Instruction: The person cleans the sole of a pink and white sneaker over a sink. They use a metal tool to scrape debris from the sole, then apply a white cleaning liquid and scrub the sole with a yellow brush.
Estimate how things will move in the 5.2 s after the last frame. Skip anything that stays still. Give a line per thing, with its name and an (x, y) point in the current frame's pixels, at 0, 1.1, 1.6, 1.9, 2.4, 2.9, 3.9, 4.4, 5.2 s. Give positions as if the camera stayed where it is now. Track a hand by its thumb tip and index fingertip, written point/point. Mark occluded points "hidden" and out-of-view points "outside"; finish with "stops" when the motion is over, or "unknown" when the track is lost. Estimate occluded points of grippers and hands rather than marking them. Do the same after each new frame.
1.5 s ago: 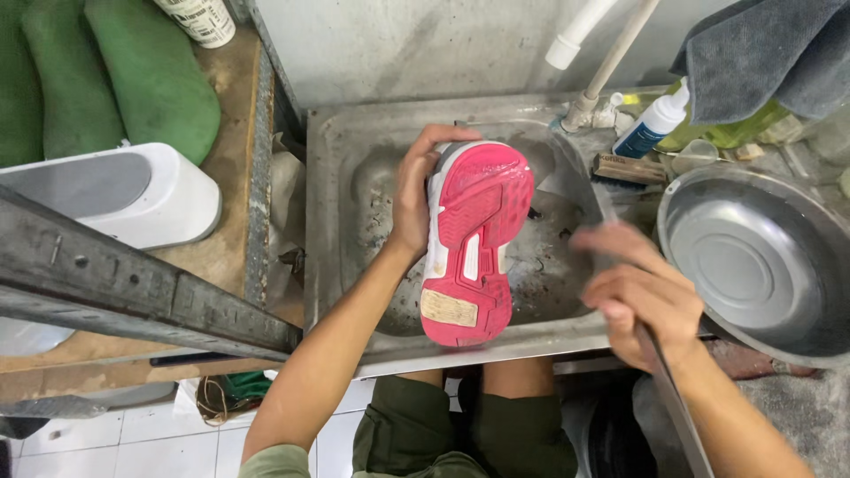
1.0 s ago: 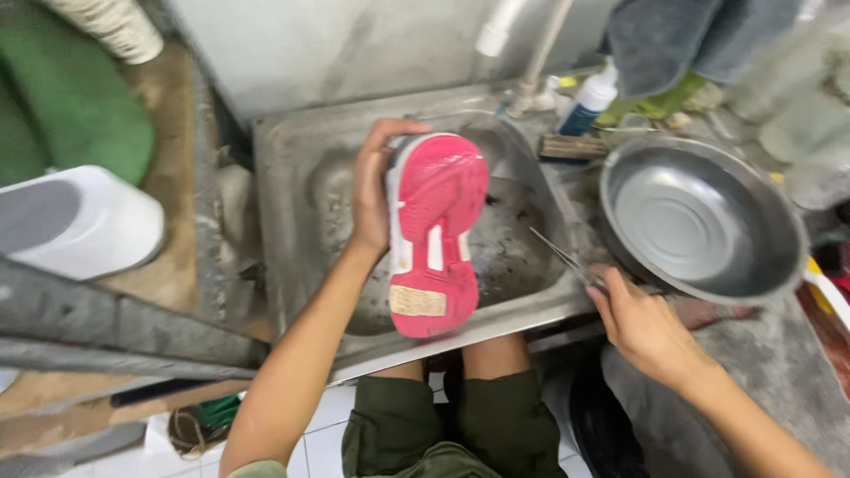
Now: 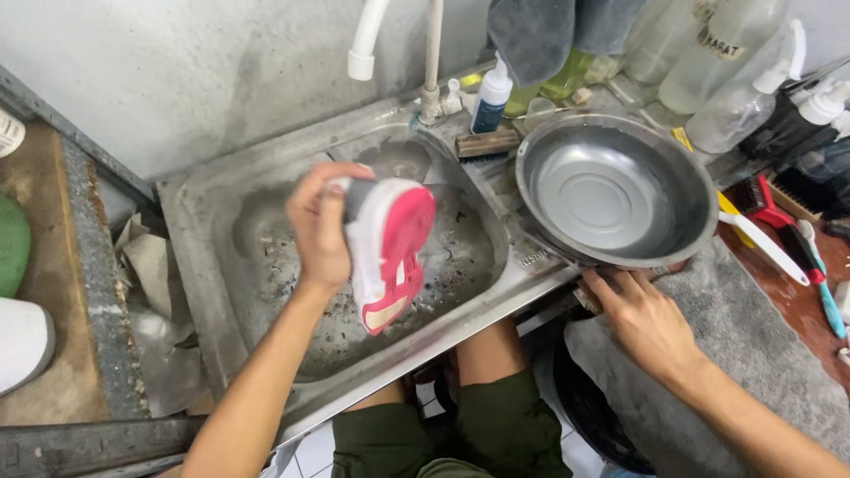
pink and white sneaker: (388, 252) (377, 263) (376, 260) (376, 261) (377, 259) (393, 250) (684, 358) (558, 294) (374, 271)
long metal tweezers: (564, 259) (597, 281) stops
blue and white foam pump bottle: (493, 97) (493, 97) (472, 86) outside (487, 87) (489, 102) stops
blue and white foam pump bottle: hidden hidden hidden hidden hidden hidden outside outside (388, 226)
left hand: (342, 187)/(372, 178) (300, 195)/(329, 177) (300, 194)/(328, 171) (297, 195)/(328, 175) (298, 195)/(328, 173) (320, 182)/(347, 161) (664, 239)/(689, 249) (511, 190)/(538, 194) (295, 204)/(323, 184)
right hand: (611, 304)/(589, 282) (493, 119)/(517, 96) (459, 107)/(492, 73) (607, 28)/outside (477, 97)/(502, 65) (538, 134)/(558, 95) outside outside (385, 251)/(351, 193)

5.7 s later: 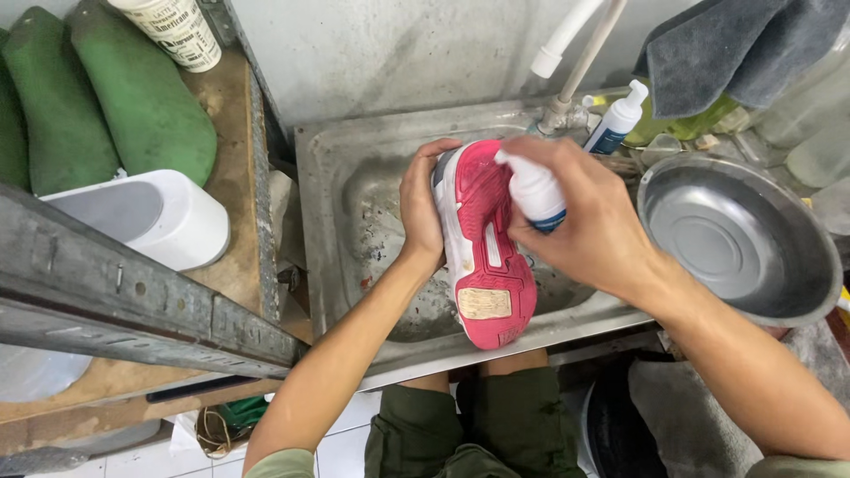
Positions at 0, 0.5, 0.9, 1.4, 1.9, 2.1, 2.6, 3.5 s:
blue and white foam pump bottle: (535, 191) (532, 183) (528, 179) (538, 177) (550, 169) (585, 153) (619, 171) (632, 161)
left hand: (427, 166)/(459, 154) (423, 165)/(456, 153) (426, 165)/(456, 154) (424, 164)/(452, 155) (427, 165)/(451, 155) (423, 165)/(449, 156) (423, 168)/(442, 154) (416, 168)/(441, 157)
right hand: (516, 210)/(513, 150) (514, 200)/(510, 150) (513, 196)/(504, 140) (517, 193)/(515, 146) (534, 193)/(538, 124) (557, 165)/(584, 96) (608, 185)/(627, 130) (610, 107)/(632, 109)

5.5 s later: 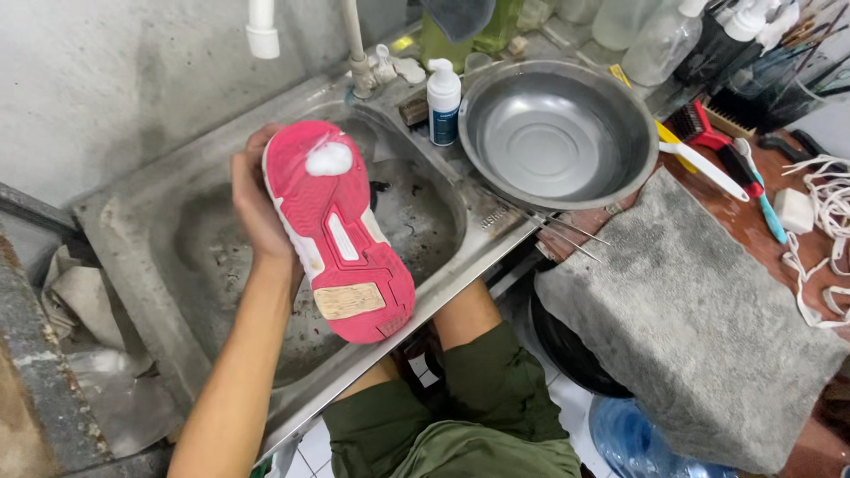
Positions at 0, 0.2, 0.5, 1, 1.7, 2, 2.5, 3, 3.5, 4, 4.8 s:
pink and white sneaker: (335, 231) (370, 219) (454, 203) (524, 200) (508, 214) (477, 219) (393, 227) (323, 254) (275, 278) (280, 277) (297, 253)
yellow brush: (661, 133) (661, 133) (661, 133) (661, 133) (661, 133) (661, 133) (662, 107) (669, 55) (504, 44) (389, 109) (366, 129)
left hand: (260, 153)/(279, 136) (299, 138)/(320, 121) (400, 115)/(420, 104) (485, 112)/(509, 110) (470, 131)/(485, 132) (432, 144)/(438, 151) (311, 148)/(339, 184) (224, 186)/(252, 172) (173, 199)/(202, 196) (201, 191)/(204, 196) (240, 185)/(237, 185)

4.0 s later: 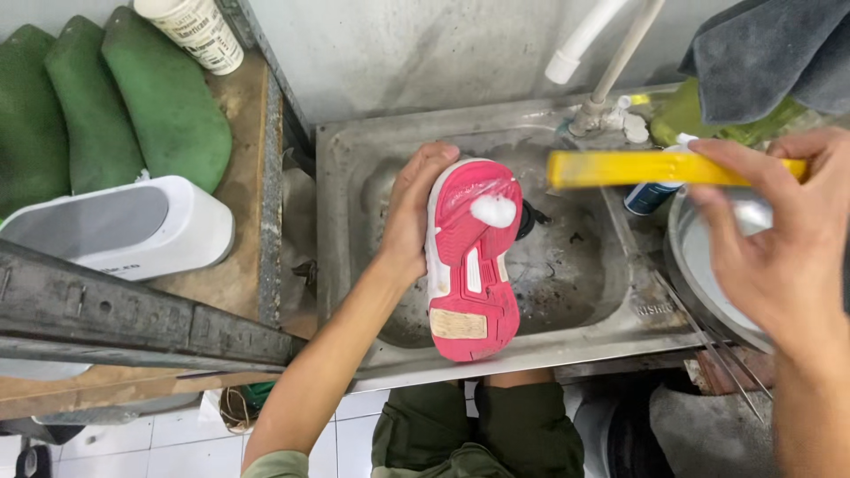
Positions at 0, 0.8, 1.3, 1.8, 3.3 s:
pink and white sneaker: (471, 259) (502, 247) (503, 247) (502, 233) (500, 251)
yellow brush: (671, 169) (638, 177) (591, 208) (578, 222) (629, 184)
left hand: (455, 162)/(454, 166) (493, 172)/(487, 171) (495, 185)/(489, 182) (498, 194)/(492, 191) (487, 195)/(482, 195)
right hand: (687, 196)/(702, 151) (608, 197)/(671, 162) (584, 215)/(632, 175) (581, 230)/(627, 194) (603, 208)/(649, 177)

